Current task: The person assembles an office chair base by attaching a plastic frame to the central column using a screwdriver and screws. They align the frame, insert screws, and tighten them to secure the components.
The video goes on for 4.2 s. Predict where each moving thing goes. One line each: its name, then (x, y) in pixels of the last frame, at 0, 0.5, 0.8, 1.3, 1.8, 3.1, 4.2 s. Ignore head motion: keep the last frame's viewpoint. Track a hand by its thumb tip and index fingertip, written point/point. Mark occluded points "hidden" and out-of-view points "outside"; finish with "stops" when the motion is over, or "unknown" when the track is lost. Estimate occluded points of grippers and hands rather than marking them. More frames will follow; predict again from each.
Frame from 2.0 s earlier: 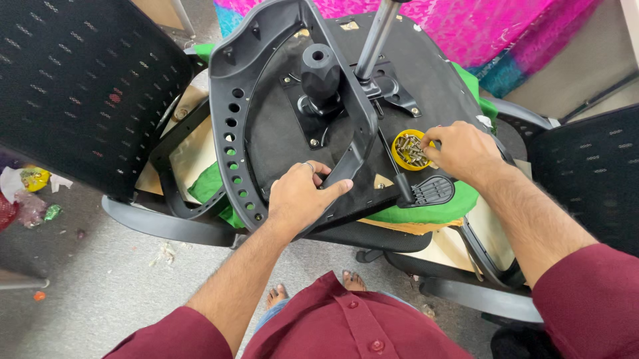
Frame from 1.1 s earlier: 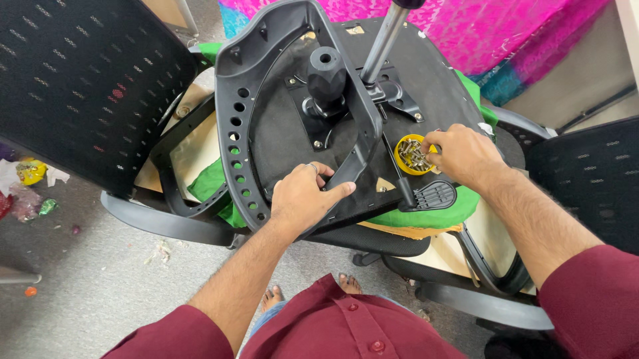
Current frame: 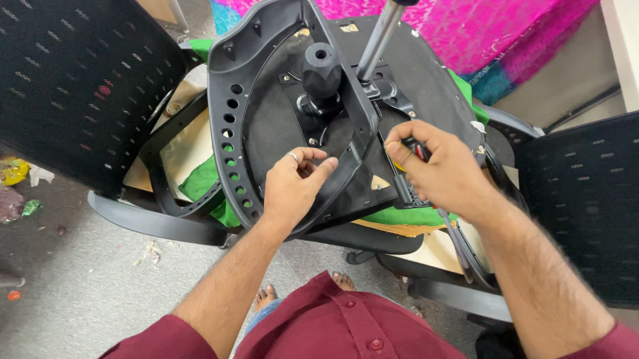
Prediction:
red and black screwdriver: (431, 184) (399, 197) (396, 193) (401, 192) (386, 160) (355, 120) (342, 120)
small metal screw: (385, 146) (347, 159) (345, 156) (346, 164) (324, 181) (288, 167) (288, 162)
left hand: (334, 161)/(324, 158) (341, 158)/(352, 160) (337, 152)/(350, 153) (340, 164)/(340, 150) (318, 180)/(313, 165) (281, 169)/(280, 159) (278, 163)/(271, 158)
right hand: (389, 149)/(392, 151) (349, 168)/(355, 166) (348, 162)/(352, 156) (363, 154)/(359, 141) (376, 156)/(411, 118) (336, 137)/(427, 70) (323, 134)/(392, 76)

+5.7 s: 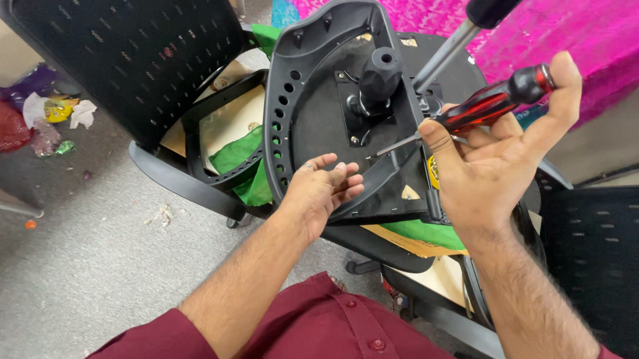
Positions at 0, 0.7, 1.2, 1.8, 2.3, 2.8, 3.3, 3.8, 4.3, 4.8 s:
red and black screwdriver: (459, 119) (450, 114) (436, 110) (429, 110) (424, 113) (421, 112) (414, 108) (420, 108) (419, 113) (424, 122)
small metal screw: (370, 157) (397, 154) (391, 155) (387, 157) hidden hidden hidden hidden hidden hidden
left hand: (342, 166)/(333, 157) (396, 185)/(377, 167) (396, 185)/(381, 165) (396, 187)/(384, 155) (396, 187)/(385, 159) (396, 186)/(383, 159) (389, 188)/(373, 171) stops
right hand: (431, 137)/(550, 86) (429, 116)/(512, 61) (414, 116)/(479, 55) (408, 118)/(470, 55) (404, 123)/(465, 60) (399, 124)/(454, 60) (422, 96)/(443, 56) (415, 96)/(451, 71) (412, 102)/(454, 89) (417, 109)/(459, 98)

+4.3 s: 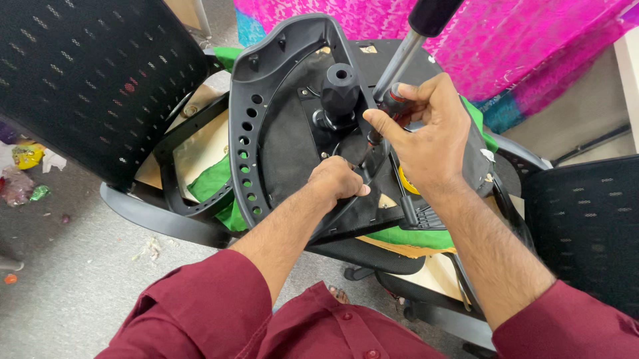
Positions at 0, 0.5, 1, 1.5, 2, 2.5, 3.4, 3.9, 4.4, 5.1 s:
red and black screwdriver: (379, 125) (385, 133) (389, 134) (387, 140) (390, 138) (391, 135) (393, 135) (393, 132) (389, 130) (394, 129)
right hand: (371, 114)/(409, 97) (377, 120)/(415, 106) (381, 123)/(422, 109) (378, 128)/(420, 117) (383, 125)/(428, 110) (381, 122)/(428, 104) (388, 127)/(435, 105) (388, 127)/(430, 104) (386, 134)/(422, 108) (389, 127)/(434, 109)

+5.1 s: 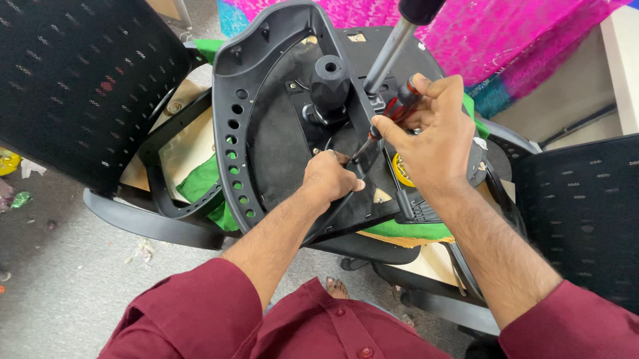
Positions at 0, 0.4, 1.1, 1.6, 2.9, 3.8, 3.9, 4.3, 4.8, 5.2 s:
black perforated plastic armrest frame: (232, 131) (234, 130) (235, 130) (236, 118) (156, 115) (81, 115) (87, 103) (127, 109) (178, 117) (181, 114)
red and black screwdriver: (384, 120) (383, 120) (459, 110) (425, 187) (349, 188) (218, 148) (207, 141) (218, 134) (226, 143) (240, 146)
left hand: (361, 187)/(351, 165) (363, 186)/(354, 166) (365, 183)/(350, 156) (261, 183)/(246, 158) (148, 194)/(156, 183) (182, 181)/(171, 165) (182, 175)/(173, 170) (180, 177)/(172, 175) (190, 196)/(190, 186) (190, 169)/(191, 161)
right hand: (379, 117)/(425, 96) (378, 120)/(423, 98) (465, 89)/(524, 66) (383, 142)/(392, 141) (294, 131)/(310, 147) (169, 102)/(185, 119) (155, 94)/(174, 115) (178, 86)/(196, 101) (203, 96)/(217, 108) (219, 103)/(236, 106)

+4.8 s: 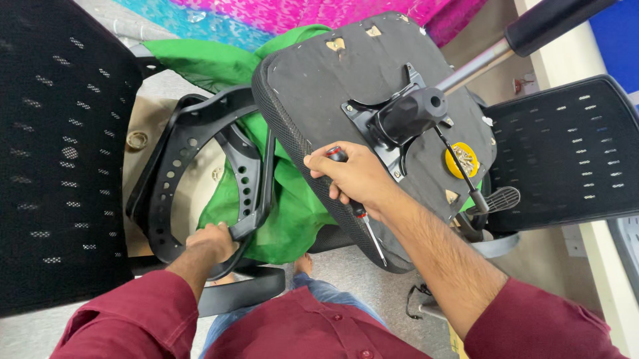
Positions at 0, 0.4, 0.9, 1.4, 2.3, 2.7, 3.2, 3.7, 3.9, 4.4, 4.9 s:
black perforated plastic armrest frame: (180, 158) (236, 211) stops
red and black screwdriver: (356, 205) (369, 203) (415, 222) (526, 254) (536, 262) (505, 232) (462, 209) (463, 207) (480, 201) (534, 216) (585, 232)
black perforated plastic armrest frame: (519, 176) (519, 176) (519, 176) (519, 176) (519, 176) (524, 182) (501, 169) (504, 166) (517, 170) (578, 183) (632, 186)
left hand: (236, 242)/(223, 230) (241, 220)/(233, 208) (371, 182)/(374, 176) (425, 182)/(422, 176) (433, 191)/(432, 185) (451, 182)/(451, 177) (451, 187)/(453, 183) (457, 194)/(455, 193) (456, 193)/(454, 193) (506, 173)/(507, 170) (609, 188)/(560, 160)
right hand: (310, 159)/(314, 163) (329, 162)/(334, 155) (384, 189)/(388, 174) (511, 214)/(507, 201) (525, 229)/(522, 224) (488, 208)/(486, 207) (455, 203)/(456, 191) (460, 212)/(457, 199) (472, 203)/(473, 193) (524, 220)/(527, 210) (569, 243)/(579, 222)

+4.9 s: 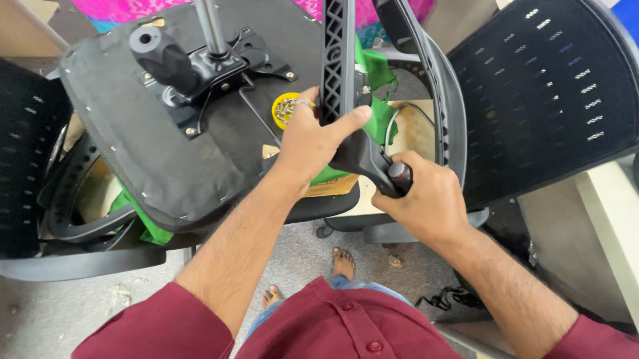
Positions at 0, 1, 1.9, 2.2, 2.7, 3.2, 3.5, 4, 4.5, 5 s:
red and black screwdriver: (401, 177) (392, 152) (361, 171) (333, 184) (320, 200) (377, 198) (423, 213) (423, 210) (394, 183) (386, 188)
black perforated plastic armrest frame: (447, 105) (324, 183) (248, 150) (220, 158) (180, 168) (61, 160) (96, 154) (190, 136) (206, 144) (207, 151)
curved silver trim strip: (399, 108) (399, 108) (399, 108) (399, 108) (399, 108) (399, 108) (399, 108) (399, 108) (398, 120) (371, 119)
left hand: (364, 107)/(330, 90) (123, 46)/(157, 74) (129, 13)/outside (126, 19)/outside (141, 23)/outside (234, 131)/(223, 113) (263, 131)/(249, 116) (261, 119)/(258, 125) (249, 125)/(247, 137) (257, 127)/(253, 142)
right hand: (380, 194)/(392, 166) (365, 94)/(351, 106) (298, 113)/(309, 141) (268, 129)/(278, 153) (252, 148)/(276, 159) (357, 146)/(363, 151) (402, 175)/(405, 179) (397, 192)/(406, 197) (387, 189)/(395, 186) (379, 193)/(389, 189)

